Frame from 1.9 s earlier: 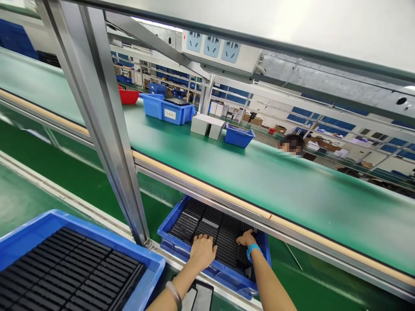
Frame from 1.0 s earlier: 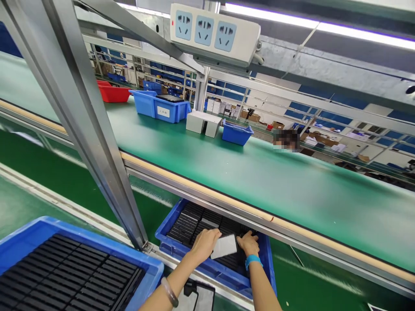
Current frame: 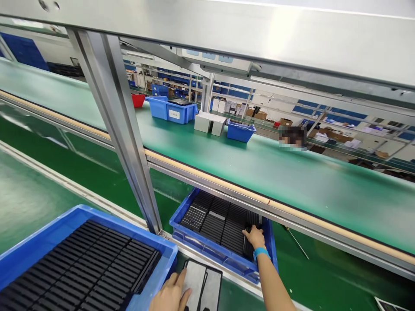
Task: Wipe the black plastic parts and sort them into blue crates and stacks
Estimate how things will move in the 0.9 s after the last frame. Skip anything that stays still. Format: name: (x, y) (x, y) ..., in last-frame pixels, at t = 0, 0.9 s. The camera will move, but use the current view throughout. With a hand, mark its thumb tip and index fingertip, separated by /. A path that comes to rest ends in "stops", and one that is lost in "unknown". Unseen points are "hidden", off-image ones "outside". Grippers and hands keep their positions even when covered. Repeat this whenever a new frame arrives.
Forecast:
stack of black parts with white film: (250, 244) (256, 298)
left hand: (183, 285)/(187, 269) outside/(201, 285)
right hand: (246, 231)/(251, 230) (266, 279)/(262, 271)

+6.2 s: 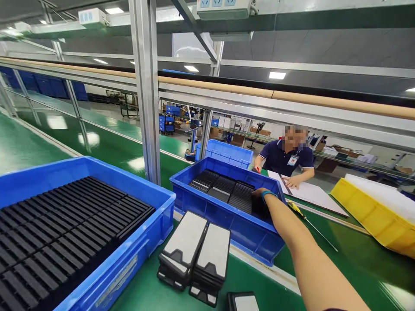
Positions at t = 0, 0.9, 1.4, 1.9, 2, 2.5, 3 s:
stack of black parts with white film: hidden outside outside outside outside outside (217, 223)
stack of black parts with white film: hidden (263, 191) (214, 235) (218, 239) stops

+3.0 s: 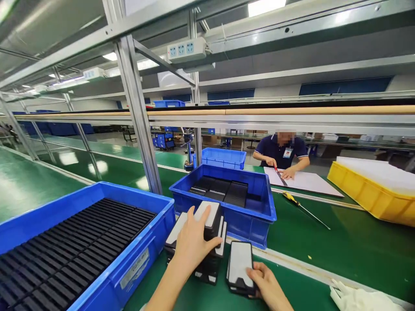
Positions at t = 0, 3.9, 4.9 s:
stack of black parts with white film: (209, 218) (207, 239) (207, 239)
stack of black parts with white film: hidden (242, 250) (235, 269)
left hand: (217, 239)/(208, 208) outside (197, 310)/(221, 279)
right hand: (246, 266)/(248, 272) (245, 238)/(243, 247) outside/(243, 245)

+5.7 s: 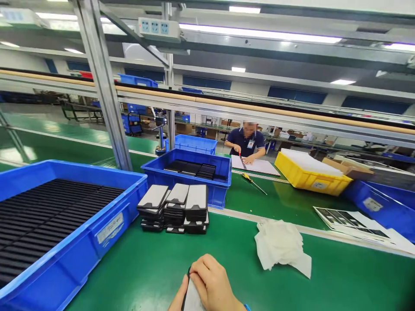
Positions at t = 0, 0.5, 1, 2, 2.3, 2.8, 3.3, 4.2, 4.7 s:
flat black plastic part: (193, 294) (198, 298) (182, 307) (161, 270) (148, 264) (136, 283) stops
flat black plastic part: (196, 197) (196, 197) (196, 197) (196, 197) (196, 197) (196, 197) (197, 197) (198, 279) (202, 293)
white protective film: (193, 297) (198, 302) (183, 309) outside (276, 235) hidden hidden hidden hidden
white protective film: (196, 195) (196, 195) (196, 195) (196, 195) (196, 195) (196, 195) (197, 194) (200, 280) (203, 295)
right hand: (194, 271)/(189, 275) (200, 269)/(194, 265) (193, 279)/(188, 282) (218, 302)/(211, 304) (284, 238)/(289, 234) (201, 211)/(197, 202) (209, 205)/(206, 200) (210, 257)/(205, 252) (211, 260)/(203, 258)

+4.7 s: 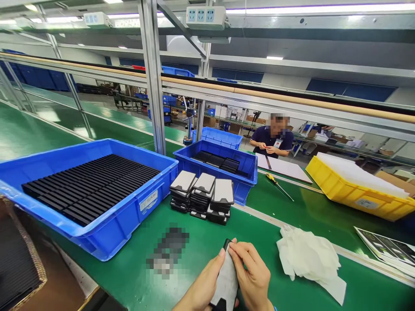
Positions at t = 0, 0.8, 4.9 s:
flat black plastic part: (225, 278) (219, 296) hidden
white protective film: (226, 280) (219, 298) (226, 265)
left hand: (226, 250)/(233, 247) (219, 264)/(234, 281) unknown
right hand: (234, 250)/(228, 247) (229, 264)/(221, 267) (228, 270)/(228, 266)

